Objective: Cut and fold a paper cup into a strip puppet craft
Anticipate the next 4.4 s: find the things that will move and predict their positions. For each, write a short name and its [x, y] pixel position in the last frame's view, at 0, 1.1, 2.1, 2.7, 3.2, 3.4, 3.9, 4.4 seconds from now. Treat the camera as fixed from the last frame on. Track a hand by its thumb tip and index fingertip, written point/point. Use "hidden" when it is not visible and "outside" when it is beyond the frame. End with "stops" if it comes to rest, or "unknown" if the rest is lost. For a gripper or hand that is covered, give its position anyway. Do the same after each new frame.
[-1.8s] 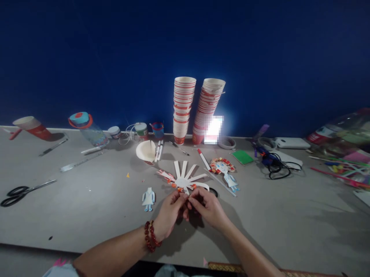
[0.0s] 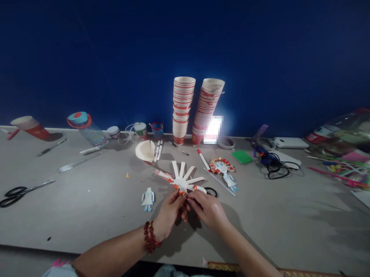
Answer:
right hand: [191, 198]/[187, 201] [191, 199]/[188, 203] [197, 192]/[191, 187] [191, 200]/[186, 199] [192, 200]/[187, 200] [191, 200]/[186, 198] [190, 200]/[187, 197] [190, 201]/[190, 203]

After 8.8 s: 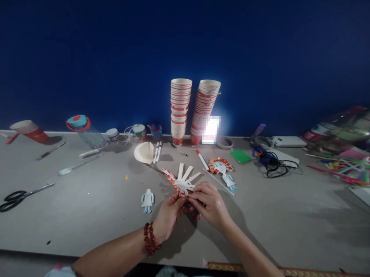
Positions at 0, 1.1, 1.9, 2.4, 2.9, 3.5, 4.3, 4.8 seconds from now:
left hand: [189, 196]/[190, 196] [187, 194]/[190, 196] [187, 195]/[190, 197] [188, 196]/[190, 200] [189, 195]/[193, 197] [180, 186]/[188, 191] [181, 193]/[182, 202] [194, 213]/[196, 204]
right hand: [191, 197]/[188, 198] [192, 198]/[186, 196] [191, 198]/[187, 196] [191, 199]/[186, 200] [195, 204]/[191, 189] [202, 187]/[199, 184] [201, 180]/[195, 183] [195, 186]/[194, 185]

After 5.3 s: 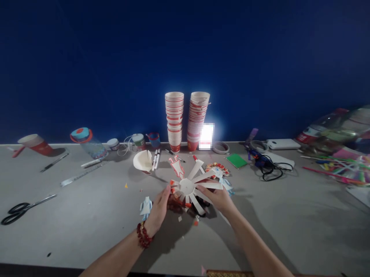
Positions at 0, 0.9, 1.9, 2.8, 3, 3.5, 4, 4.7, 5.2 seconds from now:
paper cup cut into radial strips: [187, 186] [189, 184] [185, 185] [170, 181] [170, 181] [173, 182] stops
thin translucent straw: [217, 188] [217, 188] [217, 188] [217, 188] [217, 188] [217, 188] [208, 196] [193, 208] [192, 193]
left hand: [172, 186]/[180, 190] [183, 196]/[179, 190] unknown
right hand: [197, 186]/[194, 186] [199, 183]/[196, 182] [195, 185]/[193, 186] [183, 211]/[186, 195] [187, 210]/[193, 189] [197, 208]/[194, 197] [215, 189]/[211, 186] [184, 216]/[189, 220] [184, 198]/[187, 203]

